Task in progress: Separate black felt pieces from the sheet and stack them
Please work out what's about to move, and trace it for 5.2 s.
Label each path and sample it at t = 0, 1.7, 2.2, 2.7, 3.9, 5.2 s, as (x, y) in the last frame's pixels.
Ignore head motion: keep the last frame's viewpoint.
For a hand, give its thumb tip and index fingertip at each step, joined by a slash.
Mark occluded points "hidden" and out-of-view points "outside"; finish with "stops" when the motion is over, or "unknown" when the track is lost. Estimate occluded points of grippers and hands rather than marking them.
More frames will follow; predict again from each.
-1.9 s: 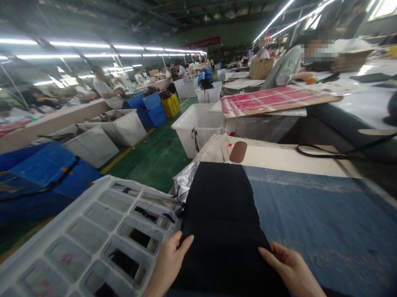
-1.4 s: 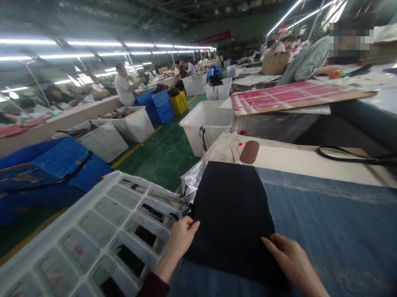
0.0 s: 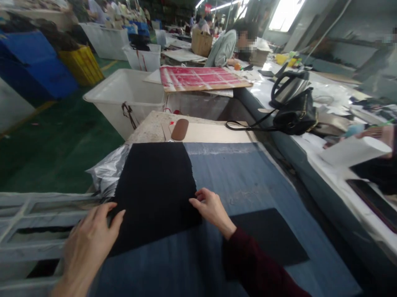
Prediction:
black felt piece: (267, 238) hidden hidden (157, 228) (158, 213) (158, 215)
left hand: (122, 211)/(116, 204) (250, 263)/(244, 247) unknown

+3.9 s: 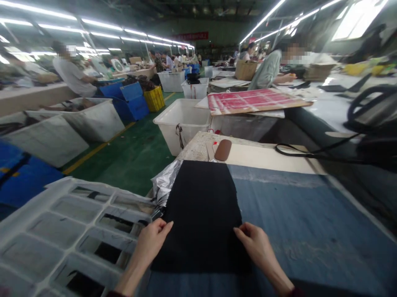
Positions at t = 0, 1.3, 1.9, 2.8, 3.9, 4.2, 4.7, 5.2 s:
black felt piece: outside outside outside outside outside outside outside (205, 248)
left hand: (173, 222)/(168, 232) (171, 221)/(167, 230) (171, 223)/(166, 227) outside outside outside (192, 280)/(183, 296) (169, 231)/(167, 241)
right hand: (237, 227)/(239, 237) (235, 230)/(239, 241) (235, 230)/(238, 238) outside outside outside outside (233, 238)/(239, 250)

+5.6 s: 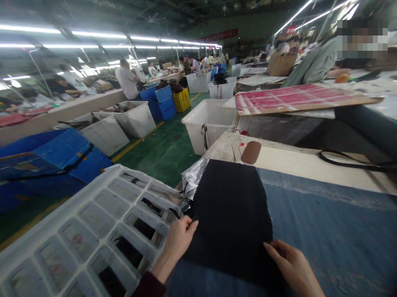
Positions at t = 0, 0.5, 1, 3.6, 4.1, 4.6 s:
black felt piece: outside outside outside outside outside (230, 255)
left hand: (196, 221)/(193, 229) (197, 221)/(193, 231) (196, 221)/(192, 231) outside unknown
right hand: (264, 243)/(267, 257) (264, 243)/(268, 256) (267, 245)/(269, 255) outside unknown

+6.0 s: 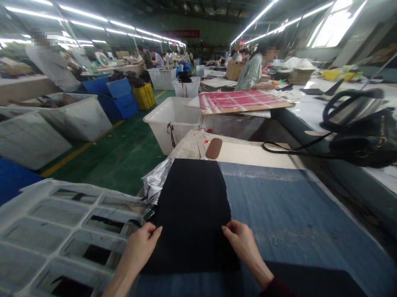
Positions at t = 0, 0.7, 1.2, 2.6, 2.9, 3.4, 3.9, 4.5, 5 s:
black felt piece: (310, 282) (310, 282) outside hidden hidden outside outside (189, 245) (189, 242)
left hand: (159, 227)/(157, 237) (184, 241)/(188, 235) (198, 249)/(200, 243) outside outside outside (168, 253)/(160, 272) (156, 228)/(157, 236) (157, 225)/(157, 233)
right hand: (225, 226)/(227, 235) (230, 229)/(230, 233) outside unknown

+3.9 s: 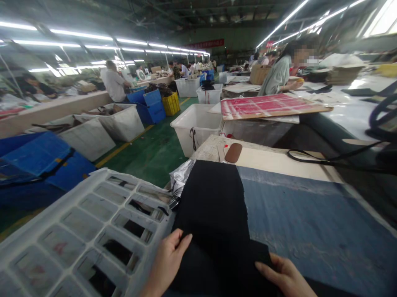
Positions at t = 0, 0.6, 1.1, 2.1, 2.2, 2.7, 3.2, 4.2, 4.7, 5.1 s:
black felt piece: (220, 269) (209, 233) (208, 232) (209, 231) (209, 231) (208, 231) (211, 232) (210, 237) stops
left hand: (191, 234)/(184, 248) (180, 216)/(180, 222) (180, 213)/(180, 220) (182, 213)/(180, 221) (182, 213)/(180, 222) (181, 213)/(177, 221) (209, 234)/(212, 228) outside outside outside

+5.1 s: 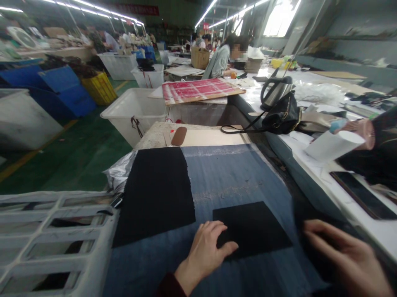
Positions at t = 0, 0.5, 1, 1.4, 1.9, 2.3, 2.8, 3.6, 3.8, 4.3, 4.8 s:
black felt piece: (220, 239) (198, 249) (153, 225) (154, 209) stops
left hand: (234, 244)/(229, 230) (187, 253)/(189, 261) (127, 212)/(124, 223) (125, 208)/(125, 215) (126, 206)/(126, 214) (125, 206)/(125, 214) (126, 206)/(125, 215) (126, 207)/(123, 216) (129, 205)/(129, 202) (151, 213)/(155, 207) (186, 227)/(192, 225)

